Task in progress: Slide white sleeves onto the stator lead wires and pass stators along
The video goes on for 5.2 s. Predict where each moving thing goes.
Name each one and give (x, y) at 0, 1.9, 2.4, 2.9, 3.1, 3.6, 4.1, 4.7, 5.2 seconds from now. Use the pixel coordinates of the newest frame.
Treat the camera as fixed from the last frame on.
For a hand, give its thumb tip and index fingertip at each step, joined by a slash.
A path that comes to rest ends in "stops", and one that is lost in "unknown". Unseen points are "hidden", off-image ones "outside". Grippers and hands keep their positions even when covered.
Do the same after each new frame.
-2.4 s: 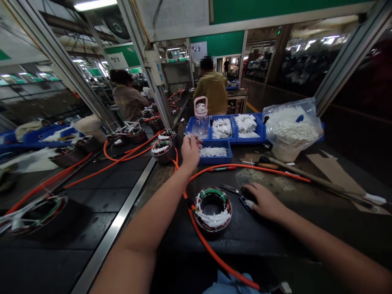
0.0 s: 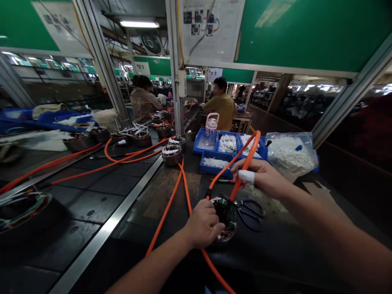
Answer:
stator with orange cable: (220, 220) (173, 213) (162, 176) (169, 171) stops
red marker pen: (224, 180) (224, 180) (224, 180) (224, 180) (224, 180) (221, 184) (209, 196) (204, 170) (181, 157)
red marker cap: hidden (214, 181) (214, 181) (214, 181) (214, 181) (213, 184) (192, 201) (164, 201) (167, 199)
left hand: (224, 227)/(217, 231) (136, 210)/(157, 205) (148, 164)/(155, 172) (164, 164)/(165, 169) (167, 165)/(166, 171) (167, 166)/(168, 168) (198, 206)/(196, 200) (169, 197)/(165, 204) (163, 197)/(164, 198)
right hand: (238, 175)/(233, 172) outside unknown

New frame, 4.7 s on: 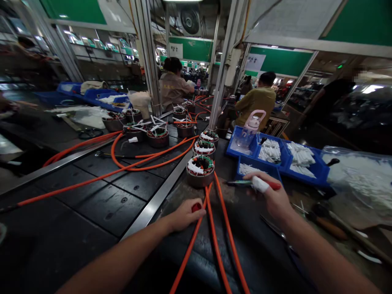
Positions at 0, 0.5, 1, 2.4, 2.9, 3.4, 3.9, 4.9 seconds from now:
red marker pen: (253, 185) (216, 158) (230, 191) (268, 200) stops
red marker cap: (197, 208) (197, 203) (201, 202) (256, 200) stops
left hand: (210, 212)/(201, 216) (200, 207)/(199, 206) (205, 207)/(207, 203) (205, 209)/(209, 201) (206, 208)/(210, 206) (209, 216)/(212, 211) (211, 218)/(213, 212) (154, 164)/(150, 164)
right hand: (250, 180)/(243, 182) (207, 155)/(209, 155) (227, 187)/(226, 191) (271, 232)/(261, 216) (269, 230)/(260, 216) (268, 233)/(261, 219) (268, 233)/(261, 219) (267, 229)/(258, 218)

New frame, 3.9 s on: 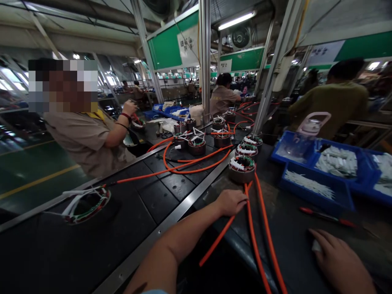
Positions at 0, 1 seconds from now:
left hand: (247, 205)/(250, 202) (205, 156)/(202, 156)

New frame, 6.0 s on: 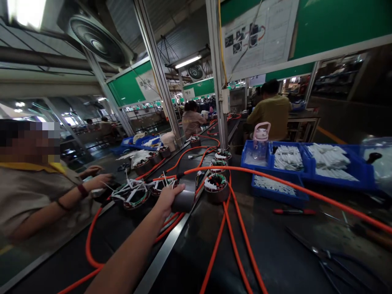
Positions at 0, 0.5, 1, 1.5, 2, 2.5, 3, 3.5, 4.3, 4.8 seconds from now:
stator with orange cable: (182, 194) (254, 241) (298, 257) (291, 250) (294, 249) (301, 242) (299, 241) (298, 244) (309, 255) (308, 253)
left hand: (187, 184)/(185, 188) (285, 274)/(272, 257) outside/(314, 262) (328, 285)/(318, 260) (326, 283)/(322, 261) (321, 271)/(330, 269) (323, 272)/(332, 270) (325, 279)/(333, 275) (316, 289)/(304, 253) (316, 290)/(307, 257)

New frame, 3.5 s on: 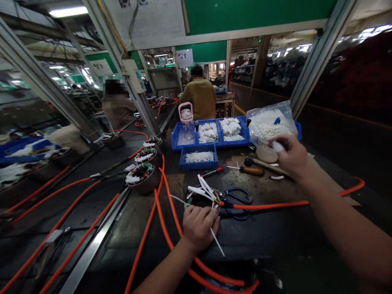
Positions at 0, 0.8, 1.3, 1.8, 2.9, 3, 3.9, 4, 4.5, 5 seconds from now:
thin white sleeve: (269, 145) (235, 238) (234, 236) (220, 215) (222, 220) (222, 220) (218, 216) (213, 213) hidden hidden
left hand: (216, 216)/(218, 211) (208, 228)/(200, 208) (208, 228)/(202, 210) (215, 213)/(222, 210) (220, 222)/(224, 220) (217, 219)/(219, 212) (214, 220)/(209, 217) (214, 219)/(208, 219) (193, 227)/(201, 204) (223, 219)/(209, 208)
right hand: (274, 146)/(271, 140) (273, 290)/(261, 277) (268, 284)/(255, 271) (221, 221)/(226, 213) (225, 228)/(227, 238) (230, 233)/(232, 245) (211, 209)/(214, 211) (210, 207)/(214, 210) (263, 210)/(253, 198) (285, 178)/(283, 176)

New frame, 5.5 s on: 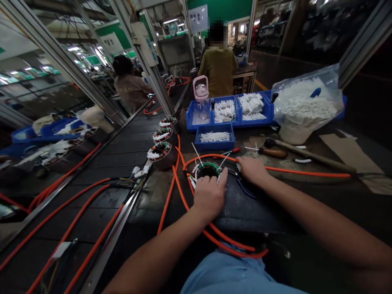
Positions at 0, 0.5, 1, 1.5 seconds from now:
left hand: (226, 191)/(227, 170) (206, 195)/(208, 184) (210, 195)/(208, 178) (209, 195)/(205, 175)
right hand: (242, 164)/(238, 160) (235, 191)/(222, 178) (227, 196)/(224, 197) (226, 199)/(219, 186)

